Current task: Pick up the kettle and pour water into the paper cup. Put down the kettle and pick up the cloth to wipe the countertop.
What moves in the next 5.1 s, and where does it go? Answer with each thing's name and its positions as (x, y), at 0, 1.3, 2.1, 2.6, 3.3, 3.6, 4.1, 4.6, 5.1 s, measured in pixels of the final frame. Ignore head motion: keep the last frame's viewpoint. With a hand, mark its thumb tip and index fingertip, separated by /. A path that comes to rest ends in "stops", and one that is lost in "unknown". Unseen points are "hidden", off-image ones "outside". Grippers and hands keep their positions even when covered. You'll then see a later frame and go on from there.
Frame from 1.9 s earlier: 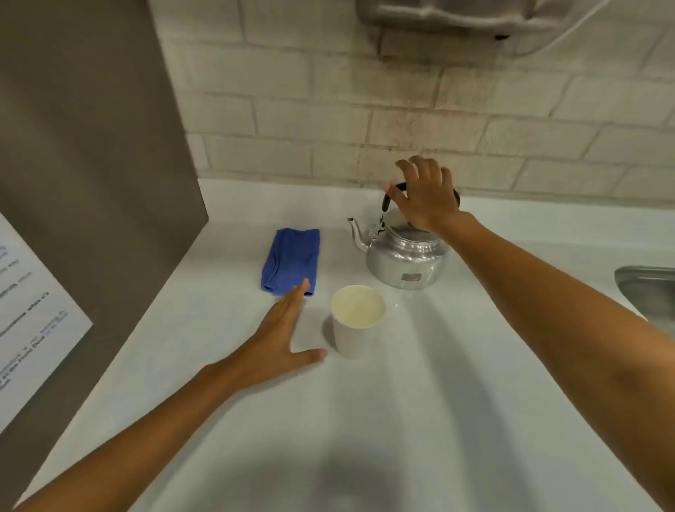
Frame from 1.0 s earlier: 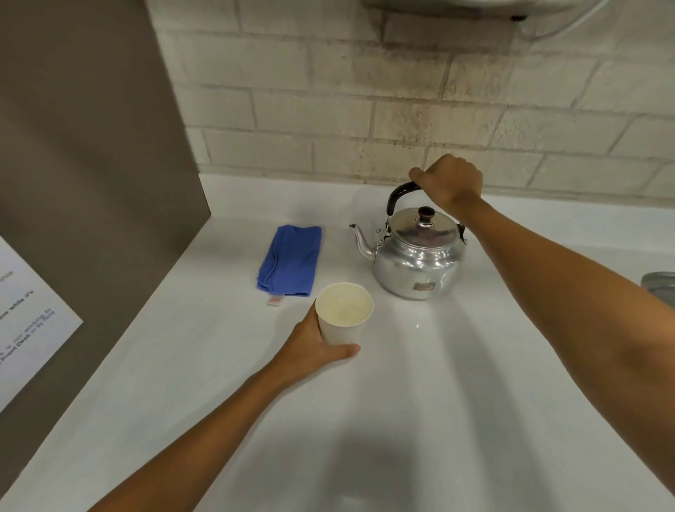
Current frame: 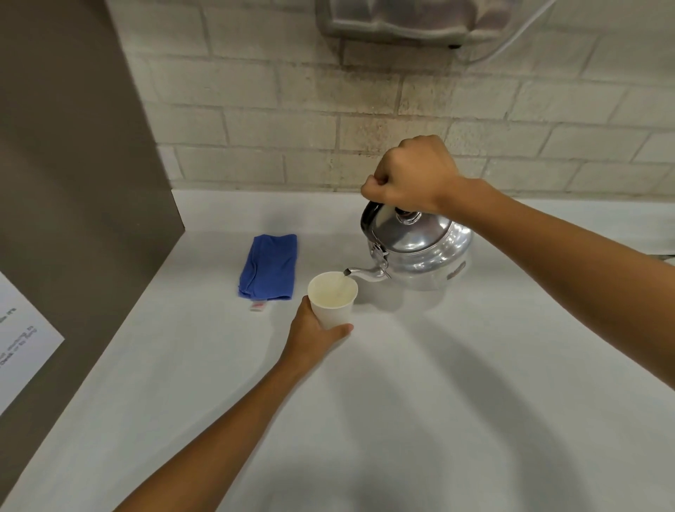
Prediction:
silver kettle with black handle: (420, 244) (423, 230) (426, 228) (428, 228) (428, 236) (430, 241) (388, 244) (379, 245) (376, 247)
right hand: (376, 177)/(407, 186) (365, 176)/(394, 177) (366, 171)/(394, 174) (366, 171)/(394, 173) (379, 167)/(410, 174) (397, 162)/(426, 181) (394, 163)/(408, 180) (373, 175)/(387, 184) (378, 165)/(381, 178)

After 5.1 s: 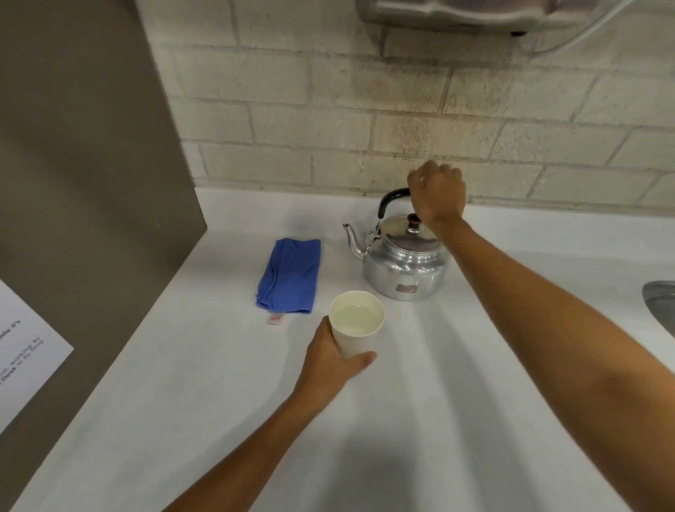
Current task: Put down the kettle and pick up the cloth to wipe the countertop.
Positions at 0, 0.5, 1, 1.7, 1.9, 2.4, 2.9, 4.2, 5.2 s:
folded blue cloth: (290, 276) (290, 276) (295, 278) (281, 334) (264, 328) (274, 414) (312, 459) (430, 390) (421, 356)
left hand: (377, 354)/(346, 314) (301, 290)/(287, 260) (318, 272)/(310, 251) (297, 334)/(313, 310) (291, 324)/(293, 295) (314, 411)/(306, 366) (353, 455)/(342, 404) (301, 366)/(291, 331) (302, 365)/(291, 329)
right hand: (415, 171)/(418, 186) (389, 337)/(409, 312) (388, 349)/(415, 320) (387, 350)/(413, 322) (387, 350)/(413, 324) (387, 352)/(414, 325) (387, 353)/(412, 325) (409, 373)/(417, 337) (411, 347)/(398, 318)

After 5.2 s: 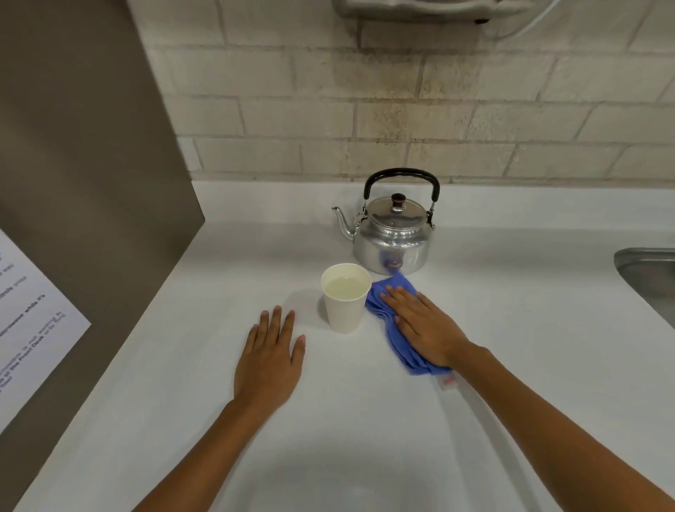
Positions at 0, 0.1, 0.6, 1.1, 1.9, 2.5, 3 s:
folded blue cloth: (408, 323) (437, 333) (458, 398) (297, 404) (239, 381) (245, 300) (276, 272)
left hand: (299, 334)/(287, 303) (300, 334)/(288, 303) (299, 335)/(288, 305) (255, 315)/(242, 290) (259, 352)/(251, 317) (260, 280)/(255, 258) (298, 257)/(295, 239)
right hand: (398, 315)/(385, 289) (429, 322)/(424, 294) (442, 374)/(453, 342) (272, 387)/(287, 342) (386, 328)/(396, 301) stops

